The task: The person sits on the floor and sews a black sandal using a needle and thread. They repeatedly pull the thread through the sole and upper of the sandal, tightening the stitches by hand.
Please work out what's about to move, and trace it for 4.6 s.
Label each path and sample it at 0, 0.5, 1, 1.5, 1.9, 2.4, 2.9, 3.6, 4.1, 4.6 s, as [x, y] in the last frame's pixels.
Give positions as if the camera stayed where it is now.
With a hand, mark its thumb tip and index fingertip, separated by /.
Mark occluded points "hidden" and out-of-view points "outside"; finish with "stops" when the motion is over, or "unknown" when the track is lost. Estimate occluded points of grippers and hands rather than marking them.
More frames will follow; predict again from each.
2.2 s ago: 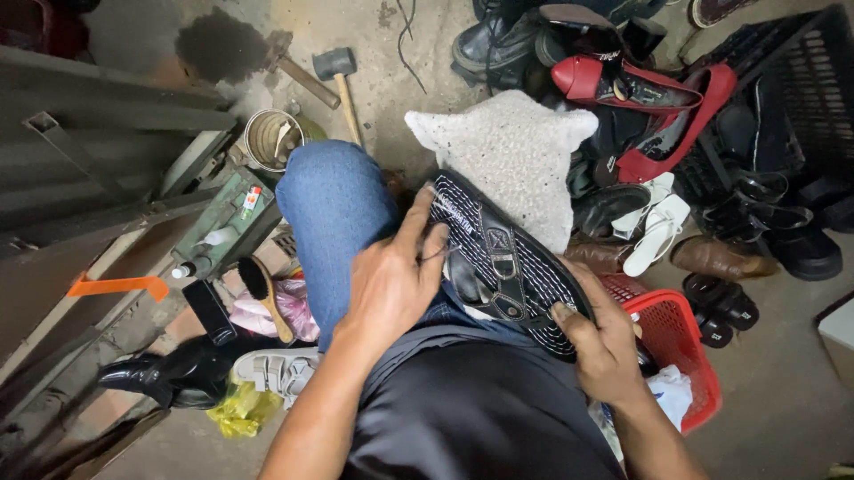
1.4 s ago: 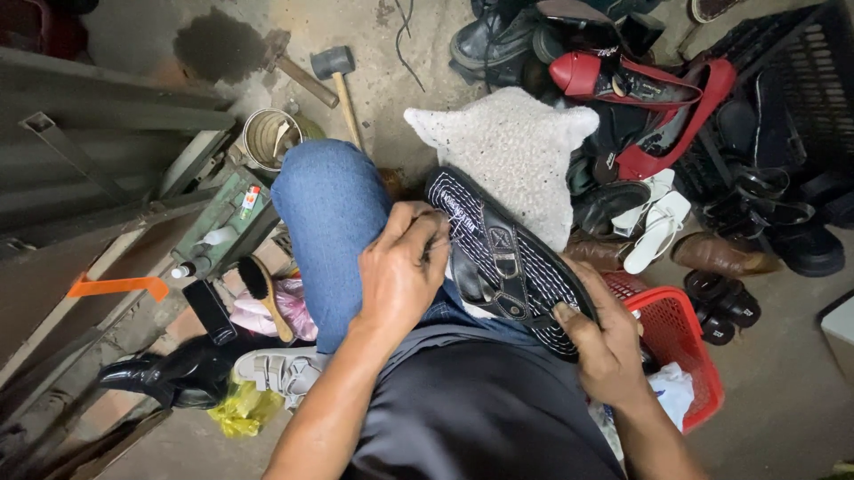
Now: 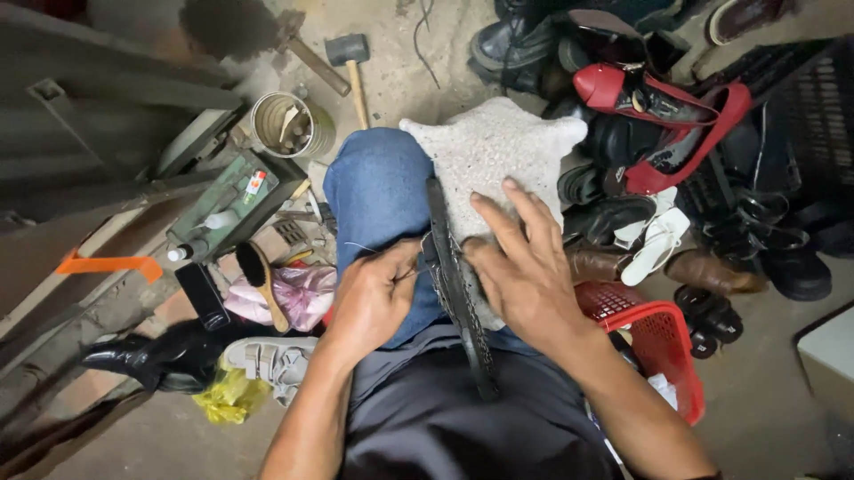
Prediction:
black sandal with white stitching: [458, 291] [462, 283] [481, 263] [531, 256] [545, 256] [551, 259] [530, 283] [508, 299] [452, 309] [461, 313]
wooden-handled sewing awl: [403, 267] [416, 258] [361, 255] [445, 267] [469, 255] [471, 253] [456, 239] hidden hidden hidden
white thread: [366, 248] [430, 251] [408, 224] [394, 238] [415, 240] [447, 237] hidden hidden [500, 215] [469, 254]
left hand: [408, 272]/[422, 242] [419, 254]/[438, 248] [379, 254]/[369, 219] [434, 293]/[449, 259] [456, 280]/[476, 250] [459, 280]/[477, 244] [443, 260]/[470, 234] [451, 250]/[464, 241] [415, 260]/[396, 282] [429, 259]/[411, 280]
right hand: [471, 252]/[475, 254] [536, 273]/[528, 279] [509, 343]/[512, 284] [617, 285]/[592, 263] [629, 293]/[608, 279] [639, 310]/[598, 277] [537, 380]/[541, 272] [513, 426]/[520, 284] [531, 241]/[545, 212] [491, 281]/[471, 268]

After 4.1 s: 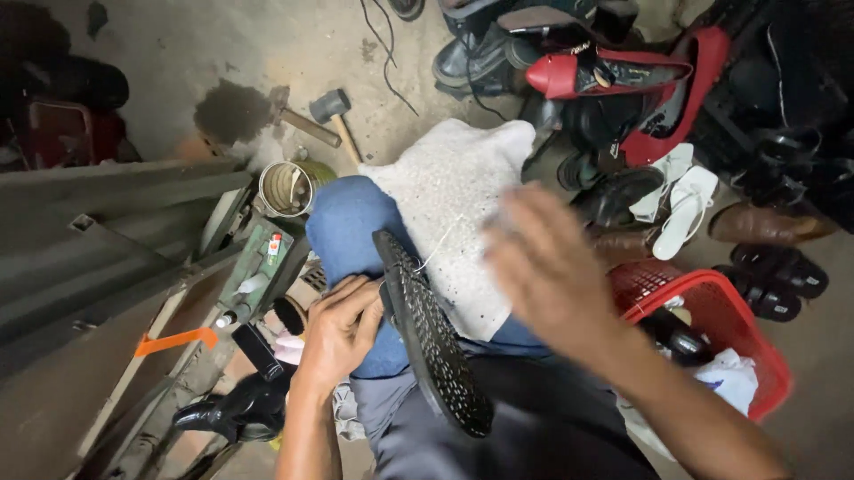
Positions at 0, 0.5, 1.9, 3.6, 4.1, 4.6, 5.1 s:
black sandal with white stitching: [430, 333] [439, 335] [441, 283] [435, 284] [441, 308] [470, 298] [466, 297]
wooden-handled sewing awl: hidden hidden hidden [373, 287] [396, 289] [408, 292] [389, 317]
white thread: [443, 240] [428, 281] hidden hidden hidden [417, 268] [411, 276]
left hand: [383, 295]/[375, 318] [398, 291]/[389, 313] [401, 291]/[380, 295] [395, 268]/[382, 286] [394, 295]/[403, 280] [400, 287]/[403, 257] [417, 306]/[422, 306]
right hand: [481, 257]/[483, 228] [451, 302]/[433, 293] [516, 317]/[498, 305] [502, 288]/[544, 309] [466, 325]/[504, 348] [509, 340]/[499, 286] [497, 343]/[491, 286]

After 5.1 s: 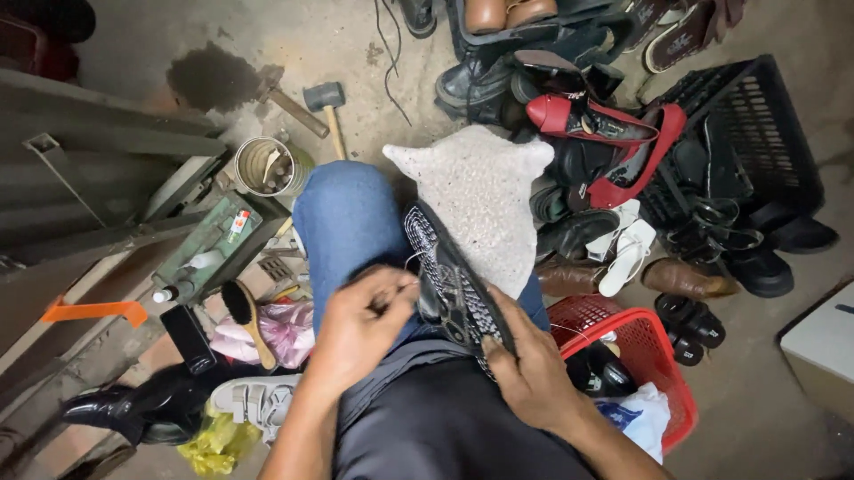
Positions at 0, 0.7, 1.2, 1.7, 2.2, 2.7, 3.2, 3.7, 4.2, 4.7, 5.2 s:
black sandal with white stitching: [460, 291] [446, 299] [453, 300] [450, 299] [495, 267] [502, 264] [505, 262] [477, 290] [443, 305] [391, 308] [391, 303]
wooden-handled sewing awl: [383, 300] [400, 288] [409, 302] [413, 306] [397, 275] [446, 264] [448, 266] hidden hidden hidden hidden
white thread: [411, 261] [352, 267] [506, 309] [497, 348] [413, 255] [457, 251] [501, 269] [547, 289] [534, 276] [443, 243] [422, 249]
left hand: [413, 292]/[418, 294] [417, 292]/[408, 250] [404, 302]/[420, 270] [407, 308]/[427, 271] [393, 284]/[403, 263] [422, 296]/[442, 267] [432, 291]/[450, 262] [403, 278]/[428, 258] [384, 285]/[393, 269] [369, 257]/[369, 266] [364, 249]/[363, 274]
right hand: [487, 337]/[485, 283] [632, 343]/[612, 370] [498, 404]/[502, 300] [482, 408]/[503, 362] [550, 309]/[547, 319] [559, 293]/[547, 310] [561, 294]/[551, 314] [476, 370]/[489, 283] [458, 398]/[457, 279] [464, 258]/[468, 229] [445, 255]/[429, 249]

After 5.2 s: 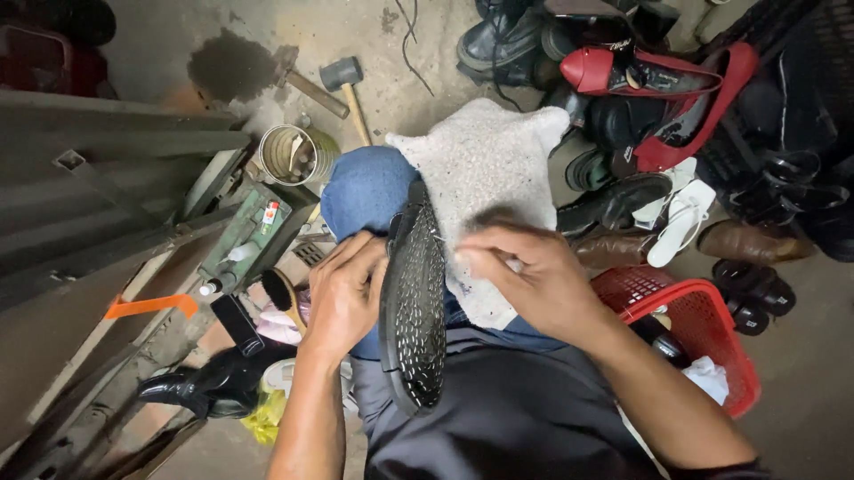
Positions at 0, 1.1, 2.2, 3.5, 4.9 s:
black sandal with white stitching: [416, 300] [408, 277] [441, 234] [536, 255] [412, 287]
wooden-handled sewing awl: hidden [343, 265] [320, 307] hidden hidden
white thread: [444, 245] [435, 240] [376, 255] hidden [495, 246]
left hand: [385, 246]/[386, 271] [370, 265]/[344, 280] [360, 296]/[328, 320] [410, 301]/[422, 303] [380, 278]/[376, 313]
right hand: [469, 250]/[452, 245] [465, 249]/[458, 234] [460, 313]/[460, 247] [601, 294]/[593, 275] [572, 261]/[566, 265]

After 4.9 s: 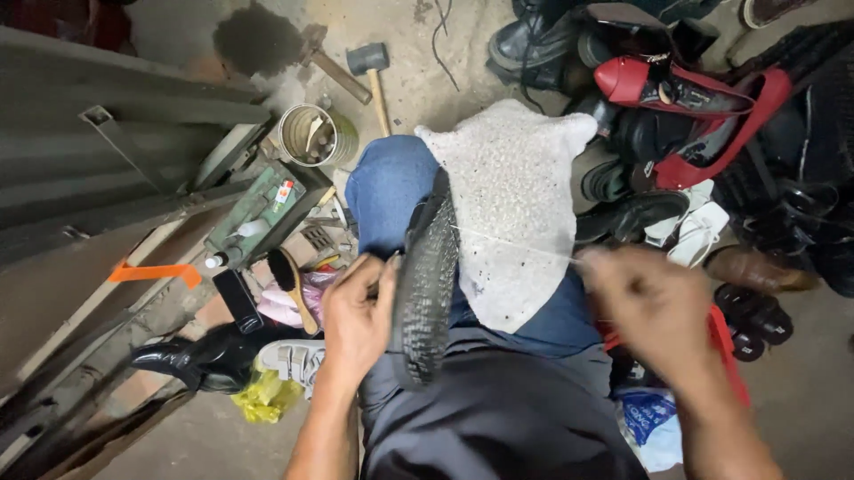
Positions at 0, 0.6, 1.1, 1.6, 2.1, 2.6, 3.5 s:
black sandal with white stitching: [427, 277] [445, 277] [534, 258] [470, 267] [430, 273] [427, 273] [507, 264]
wooden-handled sewing awl: hidden [407, 265] [444, 238] [397, 268] [360, 284] [376, 295] [473, 298]
white thread: [514, 244] [469, 224] [479, 216] [477, 227] [475, 237] [493, 219] hidden
left hand: [396, 265]/[388, 300] [418, 249]/[412, 282] [461, 231]/[454, 237] [418, 259]/[421, 253] [390, 275]/[395, 289] [397, 286]/[402, 306] [486, 295]/[491, 288]
right hand: [591, 266]/[583, 269] [449, 331]/[438, 286] [524, 300]/[536, 287] [464, 318]/[473, 243] [474, 248]/[482, 253] [524, 246]/[520, 231] [574, 355]/[552, 259]

